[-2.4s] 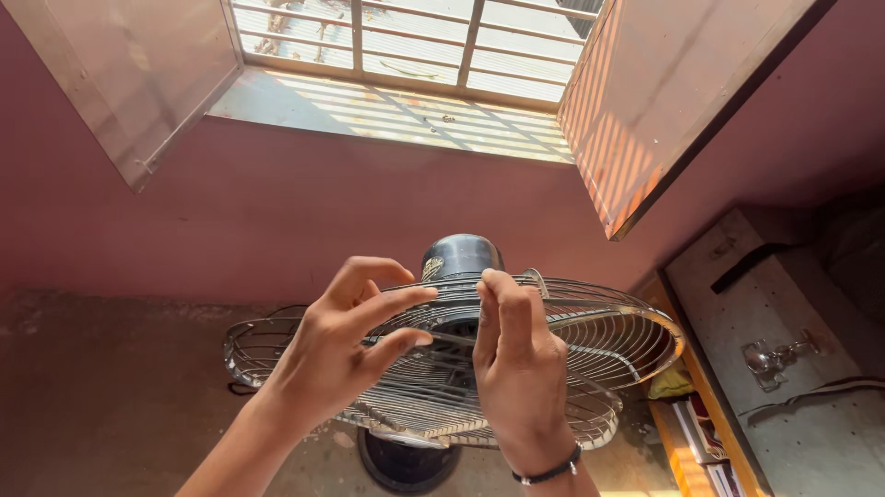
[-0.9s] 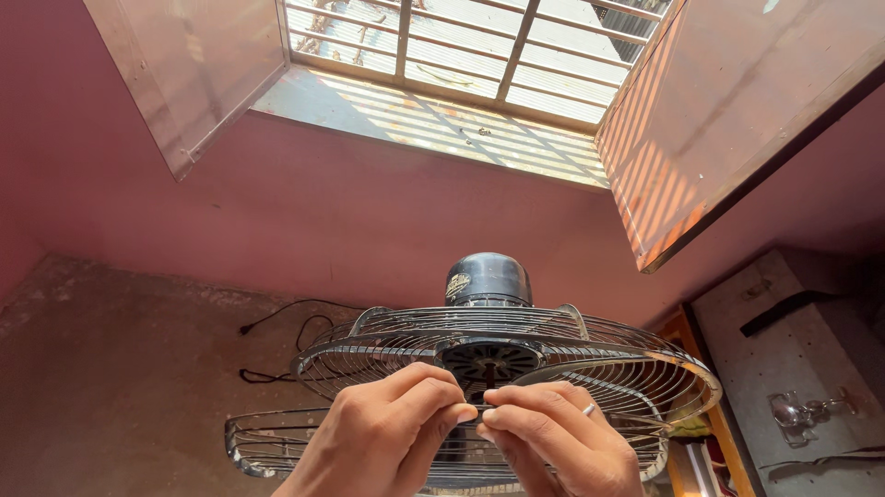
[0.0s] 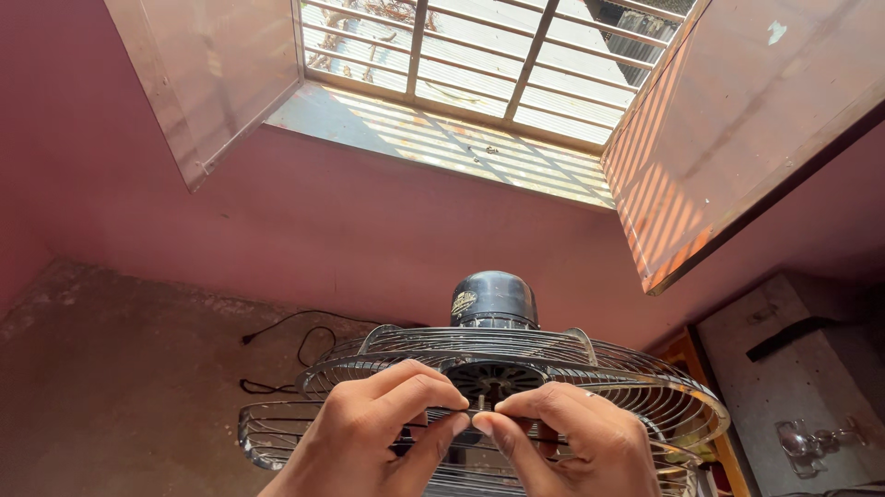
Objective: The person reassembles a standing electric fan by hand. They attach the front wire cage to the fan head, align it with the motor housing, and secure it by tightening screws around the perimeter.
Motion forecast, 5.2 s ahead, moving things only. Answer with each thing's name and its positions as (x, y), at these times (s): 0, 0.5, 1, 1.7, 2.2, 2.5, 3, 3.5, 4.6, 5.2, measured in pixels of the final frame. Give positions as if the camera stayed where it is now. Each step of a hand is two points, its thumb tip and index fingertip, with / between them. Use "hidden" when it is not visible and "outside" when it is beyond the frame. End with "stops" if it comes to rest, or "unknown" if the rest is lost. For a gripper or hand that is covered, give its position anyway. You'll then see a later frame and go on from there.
front wire fan cage: (449, 458) (463, 442) (457, 427) (457, 412) (462, 414) (470, 424) (458, 446) (471, 445) (471, 420) (473, 413)
left hand: (458, 427)/(450, 409) (446, 397)/(433, 389) (441, 377)/(429, 370) (445, 366)/(435, 360) (445, 374)/(434, 364) (462, 416)/(449, 390) (480, 423)/(476, 414) (481, 406)/(455, 392) (468, 384)/(443, 376) (466, 372)/(442, 359)
right hand: (492, 426)/(503, 417) (479, 402)/(493, 397) (472, 383)/(493, 355) (476, 377)/(491, 346) (476, 386)/(489, 376) (477, 411)/(493, 402) (504, 421)/(504, 409) (520, 416)/(504, 398) (509, 402)/(497, 372) (507, 394)/(499, 361)

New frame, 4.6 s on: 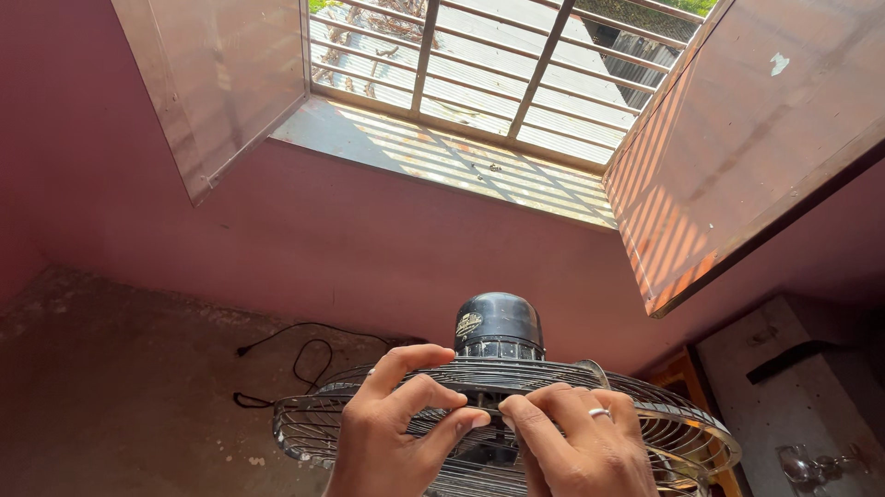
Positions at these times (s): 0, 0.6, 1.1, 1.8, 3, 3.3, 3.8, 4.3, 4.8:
front wire fan cage: (484, 456) (485, 448) (477, 442) (480, 435) (475, 425) (475, 432) (513, 423) (539, 342) (503, 185)
left hand: (482, 418)/(455, 409) (479, 405)/(454, 391) (477, 401)/(449, 351) (477, 398)/(454, 376) (478, 395)/(463, 376) (479, 400)/(464, 378) (496, 402)/(478, 383) (519, 257)/(499, 250) (494, 124)/(480, 127)
right hand: (521, 435)/(510, 404) (520, 428)/(512, 393) (514, 413)/(518, 388) (511, 403)/(526, 388) (558, 414)/(577, 394) (586, 322)/(596, 316) (548, 344)/(557, 349) (564, 208)/(583, 235) (526, 76)/(539, 108)

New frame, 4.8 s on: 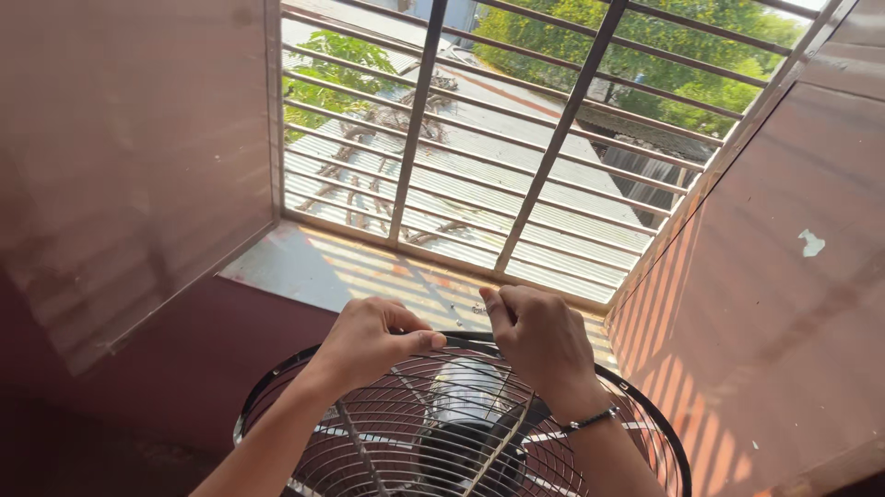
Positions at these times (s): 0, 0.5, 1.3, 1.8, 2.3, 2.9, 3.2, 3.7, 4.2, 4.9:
front wire fan cage: (449, 442) (438, 334) (424, 321) (440, 324) (441, 331) (440, 379) (438, 401) outside outside outside
left hand: (442, 344)/(429, 337) (434, 278)/(425, 282) (440, 276)/(430, 284) (453, 280)/(442, 288) (453, 283)/(442, 289) (450, 290)/(437, 292) (453, 298)/(442, 299) (477, 386)/(460, 380) outside outside
right hand: (485, 290)/(504, 327) (465, 250)/(477, 261) (477, 307)/(471, 302) (481, 322)/(467, 308) (468, 322)/(461, 317) (456, 265)/(452, 266) (461, 264)/(460, 268) (489, 339)/(488, 338) outside outside

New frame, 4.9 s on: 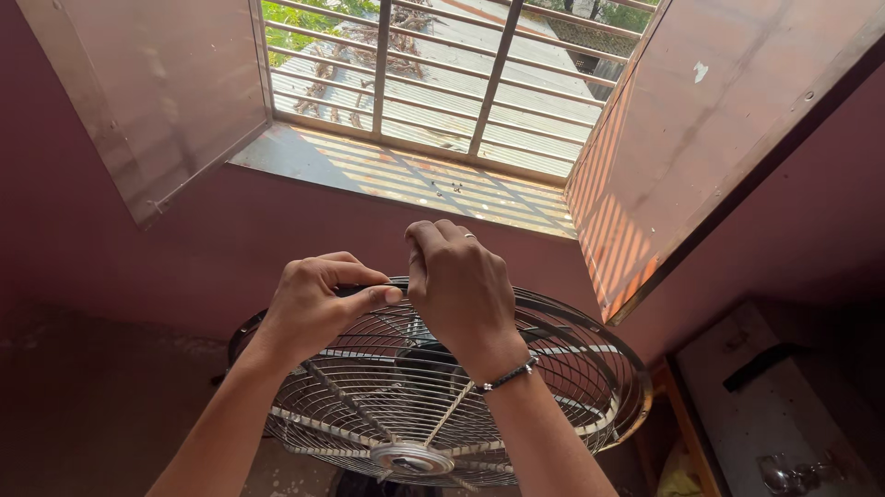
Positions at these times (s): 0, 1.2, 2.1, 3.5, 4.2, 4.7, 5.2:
front wire fan cage: (422, 400) outside (400, 491) outside outside stops
small metal fastener clip: hidden outside outside (653, 494) hidden hidden hidden
left hand: (397, 298)/(387, 290) (341, 393)/(341, 376) (350, 397)/(349, 377) (347, 402)/(343, 379) (351, 404)/(346, 385) stops
right hand: (416, 246)/(414, 234) (544, 470)/(547, 450) (578, 470)/(578, 454) (604, 460)/(607, 435) (605, 466)/(611, 439) (615, 466)/(627, 432) (607, 458)/(608, 437)

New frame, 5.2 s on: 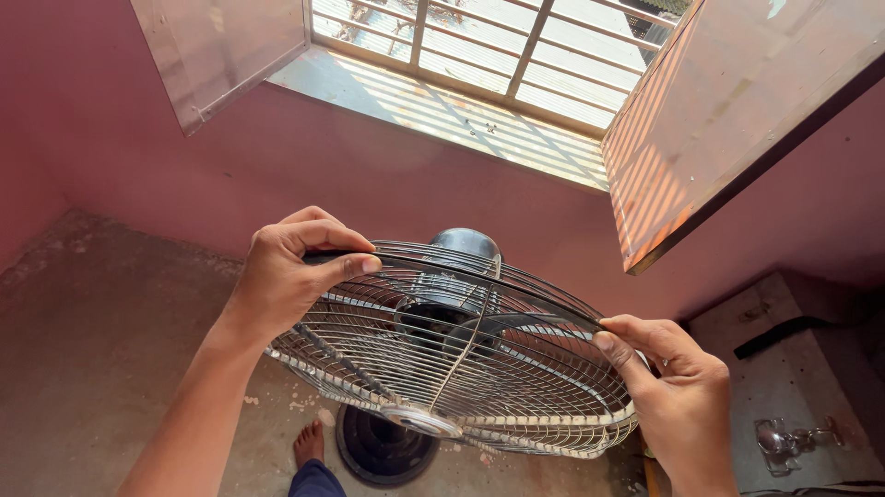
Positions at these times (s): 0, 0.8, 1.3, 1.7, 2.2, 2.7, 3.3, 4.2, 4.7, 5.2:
front wire fan cage: (440, 364) (435, 362) (435, 367) (432, 366) (423, 370) stops
small metal screw: hidden hidden hidden hidden hidden hidden hidden hidden (476, 122) (491, 176)
left hand: (374, 268)/(373, 247) (365, 269)/(367, 251) (362, 269)/(363, 248) (360, 272)/(361, 251) (390, 243)/(380, 192) (423, 201)/(442, 95) (323, 75)/outside (415, 79)/(443, 22) (471, 123)/(490, 96) (460, 171)/(475, 165)
right hand: (602, 341)/(606, 324) (600, 348)/(602, 324) (597, 353)/(599, 326) (601, 359)/(597, 330) (586, 300)/(592, 268) (503, 249)/(520, 116) (364, 78)/outside (437, 46)/outside (486, 93)/(510, 64) (483, 184)/(488, 179)

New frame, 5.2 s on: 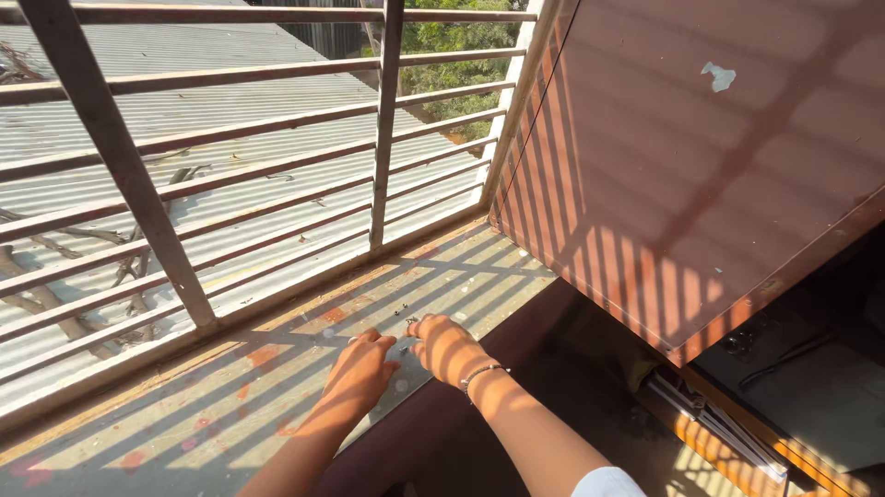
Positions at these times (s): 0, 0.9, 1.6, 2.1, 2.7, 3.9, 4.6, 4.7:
small metal screw: (411, 323) hidden hidden hidden outside outside outside outside
left hand: (396, 365)/(397, 338) (402, 326)/(390, 263) outside/(612, 402) outside outside outside outside outside
right hand: (418, 344)/(409, 329) (426, 320)/(418, 290) (655, 493)/(643, 425) outside outside outside outside outside

